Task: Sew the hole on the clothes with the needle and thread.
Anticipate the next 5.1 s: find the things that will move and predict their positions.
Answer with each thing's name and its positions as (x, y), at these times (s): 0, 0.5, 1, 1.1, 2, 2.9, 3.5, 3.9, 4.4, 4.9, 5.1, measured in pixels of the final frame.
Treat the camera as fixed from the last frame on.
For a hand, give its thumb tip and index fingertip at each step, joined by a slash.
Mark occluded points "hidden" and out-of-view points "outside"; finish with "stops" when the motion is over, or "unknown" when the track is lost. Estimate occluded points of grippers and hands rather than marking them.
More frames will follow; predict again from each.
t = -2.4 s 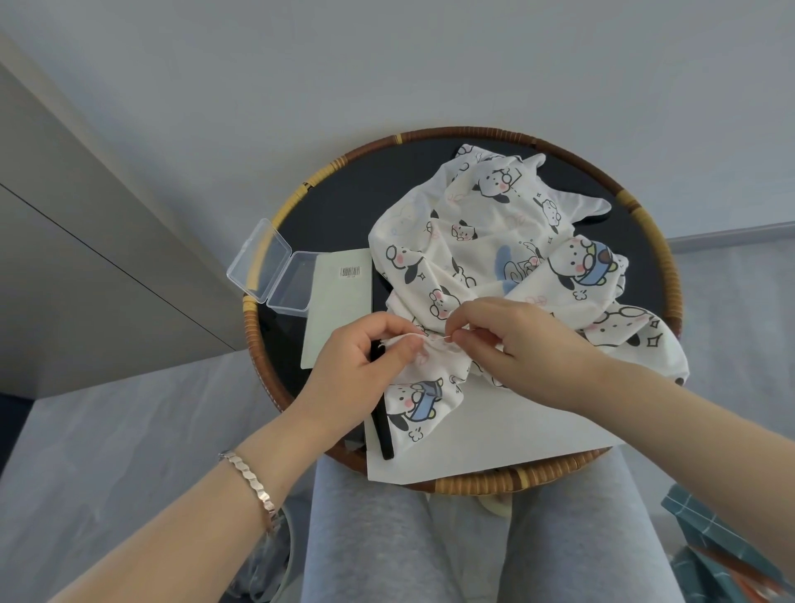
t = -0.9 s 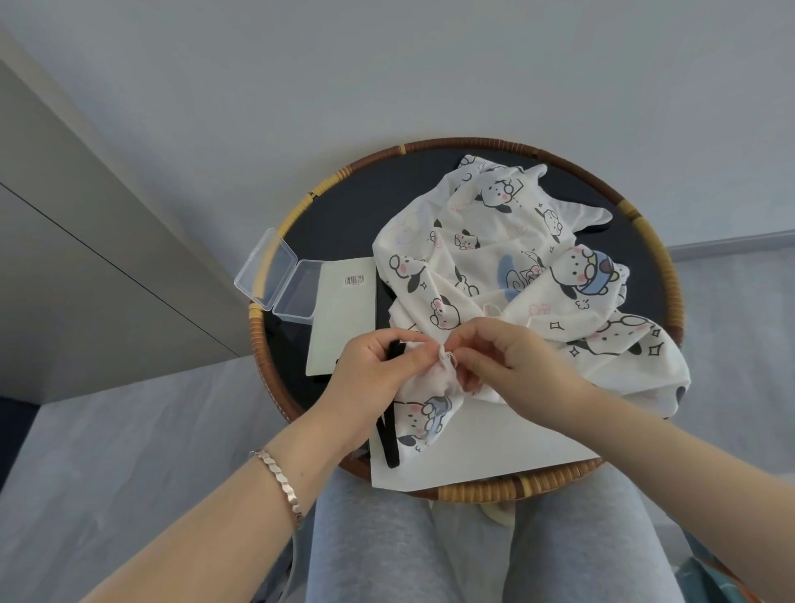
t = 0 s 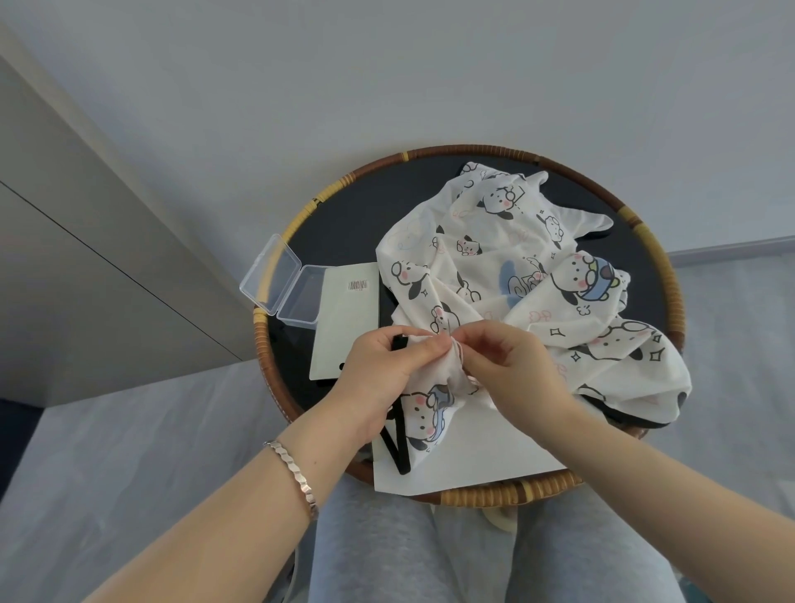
sewing needle with pale thread: (451, 336) (444, 328) (527, 291) (549, 287) (537, 316) (509, 337) (434, 328) (418, 357) stops
left hand: (450, 340)/(448, 339) (450, 349)/(445, 355) (387, 314)/(380, 326) (390, 315)/(385, 325) (394, 322)/(389, 331) (390, 318)/(386, 331) (390, 322)/(396, 327) (392, 322)/(399, 325) (394, 322)/(400, 325) (405, 328)/(410, 331) (410, 330)/(416, 336)
right hand: (447, 345)/(441, 347) (449, 325)/(443, 327) (544, 296)/(534, 293) (561, 291)/(551, 280) (557, 311)/(549, 311) (527, 335)/(521, 344) (456, 329)/(429, 324) (424, 353)/(416, 370) (420, 355)/(412, 374) (424, 351)/(416, 373) (421, 347)/(414, 370)

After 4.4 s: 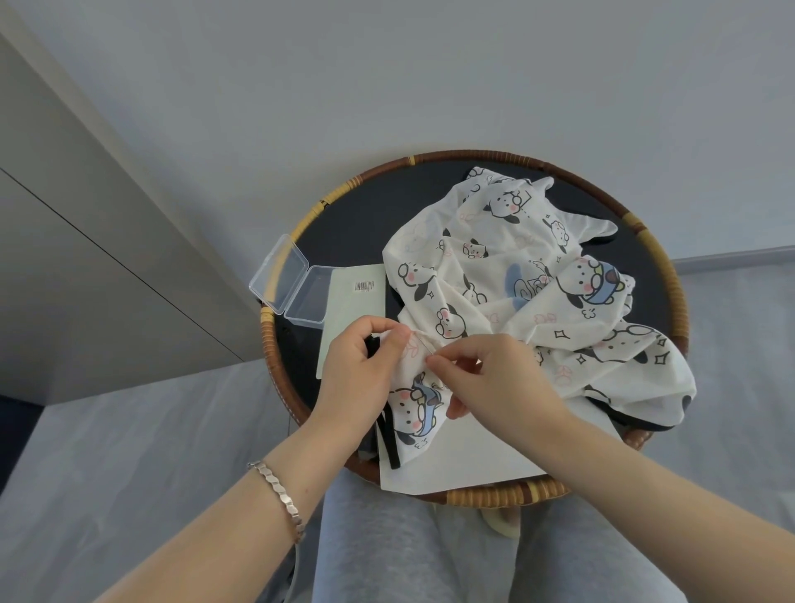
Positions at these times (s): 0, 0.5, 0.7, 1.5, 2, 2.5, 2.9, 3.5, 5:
sewing needle with pale thread: (425, 356) (427, 355) (426, 351) (438, 348) (452, 333) (449, 309) (494, 289) (440, 344) (433, 339)
left hand: (404, 321)/(409, 324) (415, 327)/(420, 330) (420, 329)/(426, 334) (435, 342)/(447, 341) (445, 345)/(451, 351) (445, 345)/(453, 351) (415, 333)/(429, 337) stops
right hand: (429, 354)/(421, 372) (433, 350)/(426, 372) (431, 346)/(423, 368) (431, 357)/(431, 353) (452, 331)/(444, 332) (451, 309)/(441, 320) (511, 296)/(498, 292) (432, 343)/(440, 357) (423, 347)/(431, 341)

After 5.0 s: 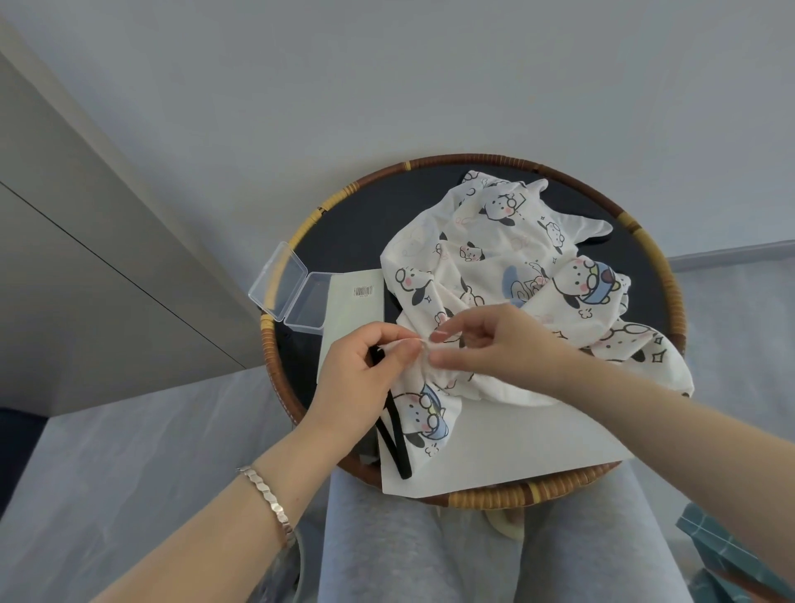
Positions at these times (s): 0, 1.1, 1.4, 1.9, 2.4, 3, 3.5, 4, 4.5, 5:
sewing needle with pale thread: (430, 343) (447, 357) (443, 353) (440, 357) (433, 364) (447, 327) (465, 280) (529, 285) (437, 327) (449, 319)
left hand: (418, 336)/(426, 335) (425, 362)/(429, 357) (420, 362)/(426, 354) (417, 358)/(426, 352) (423, 361)/(433, 359) (453, 336)/(455, 338) (446, 330)/(441, 335) (395, 316)/(390, 303) (408, 320)/(406, 306) (408, 320)/(408, 307)
right hand: (421, 351)/(428, 345) (448, 340)/(444, 362) (441, 342)/(448, 357) (439, 349)/(443, 363) (433, 355)/(431, 368) (447, 338)/(430, 329) (472, 282)/(456, 282) (544, 286)/(533, 287) (428, 326)/(439, 333) (442, 323)/(442, 302)

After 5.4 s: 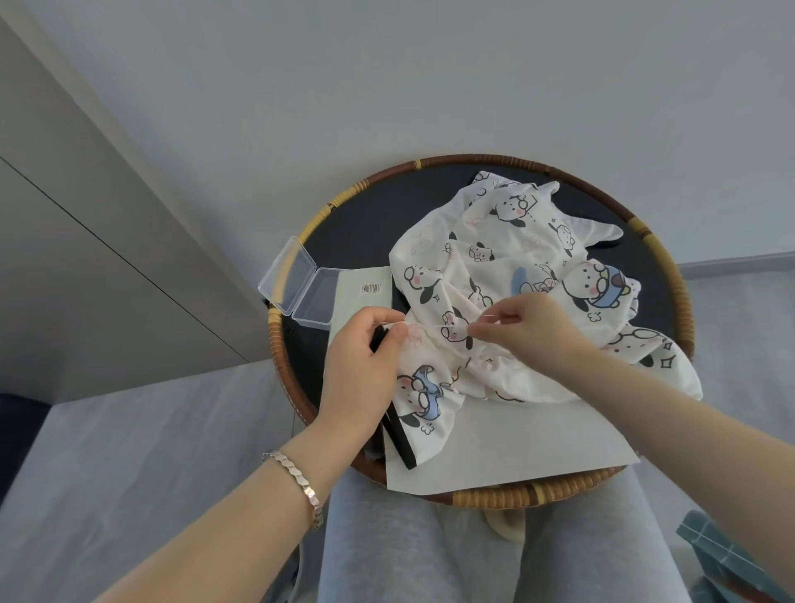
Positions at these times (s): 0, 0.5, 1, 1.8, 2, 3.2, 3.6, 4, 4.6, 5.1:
sewing needle with pale thread: (470, 329) (487, 313) (434, 343) (435, 342) (435, 341) (438, 339) (451, 332) (462, 321) (537, 286) (459, 339)
left hand: (406, 317)/(410, 311) (400, 314)/(398, 313) (402, 311)/(407, 312) (407, 310)/(412, 311) (411, 310)/(414, 315) (435, 332)/(448, 327) (442, 342)/(461, 340) (455, 348)/(467, 349) (424, 341)/(435, 348) (432, 344)/(443, 350)
right hand: (464, 324)/(474, 337) (503, 307)/(479, 318) (443, 343)/(428, 360) (443, 342)/(432, 363) (443, 344)/(433, 365) (446, 352)/(412, 355) (442, 340)/(426, 336) (466, 317)/(454, 323) (546, 294)/(534, 284) (453, 341)/(467, 357)

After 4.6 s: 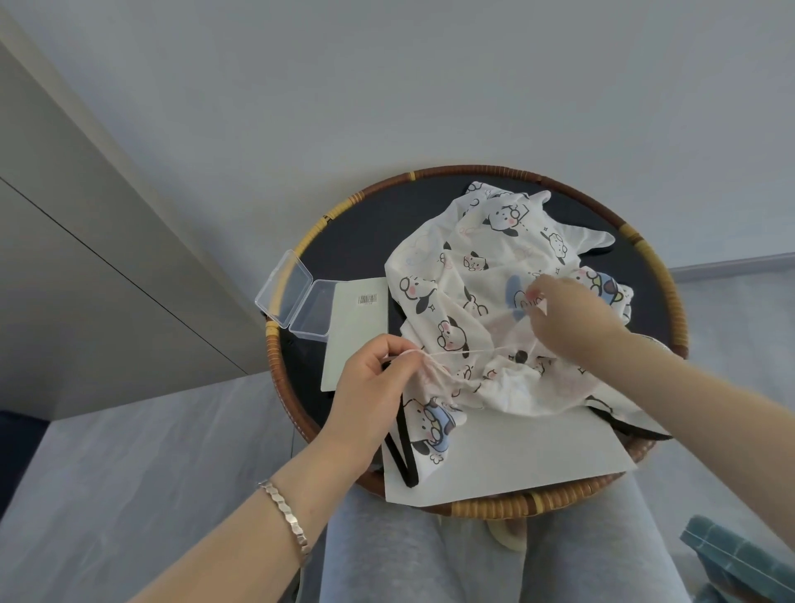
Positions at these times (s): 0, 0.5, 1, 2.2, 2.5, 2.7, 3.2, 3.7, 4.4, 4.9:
sewing needle with pale thread: (530, 295) (454, 348) (464, 331) (484, 317) (441, 341) (441, 341) (436, 353) (434, 358) (433, 339) (476, 282)
left hand: (419, 351)/(430, 359) (427, 355)/(438, 360) (427, 353)/(438, 358) (414, 356)/(427, 351) (410, 357)/(416, 350) (405, 357)/(416, 350) (408, 354)/(416, 349) (414, 356)/(424, 354) (427, 343)/(426, 343) (415, 337)/(415, 341)
right hand: (539, 302)/(528, 292) (448, 351)/(462, 367) (462, 330)/(456, 332) (480, 315)/(478, 317) (450, 332)/(437, 346) (454, 332)/(437, 342) (443, 344)/(429, 356) (441, 346)/(428, 360) (435, 348)/(421, 330) (479, 285)/(467, 288)

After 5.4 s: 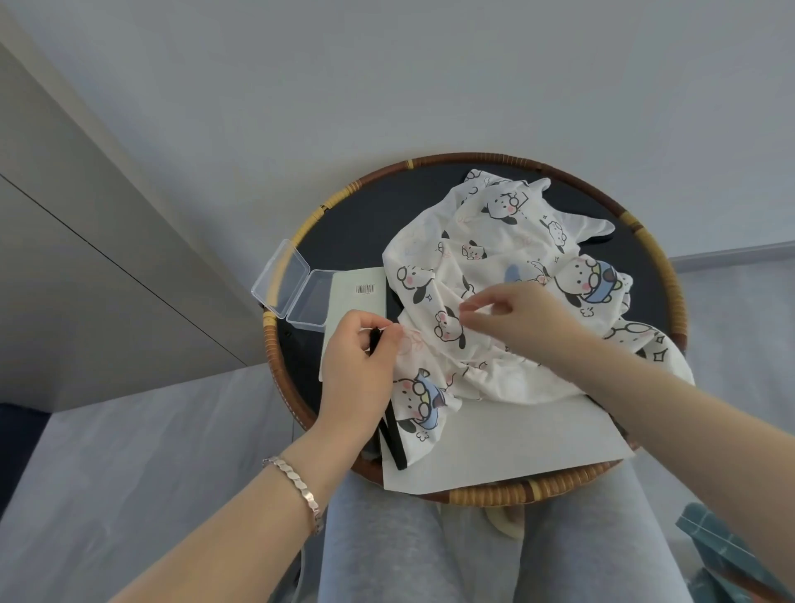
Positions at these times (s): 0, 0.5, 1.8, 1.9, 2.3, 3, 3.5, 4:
sewing needle with pale thread: (461, 312) (448, 337) (486, 326) (494, 326) (473, 300) (413, 349) (412, 350) (413, 340)
left hand: (396, 319)/(393, 321) (408, 326)/(403, 326) (371, 321)/(371, 320) (367, 320)/(366, 319) (389, 324)/(386, 328) (392, 319)/(397, 320) (394, 321)/(398, 322) (415, 335)/(420, 337)
right hand: (460, 310)/(458, 308) (448, 335)/(464, 347) (483, 322)/(489, 335) (491, 324)/(498, 338) (485, 296)/(463, 299) (417, 348)/(403, 356) (416, 345)/(406, 362) (409, 340)/(403, 357)

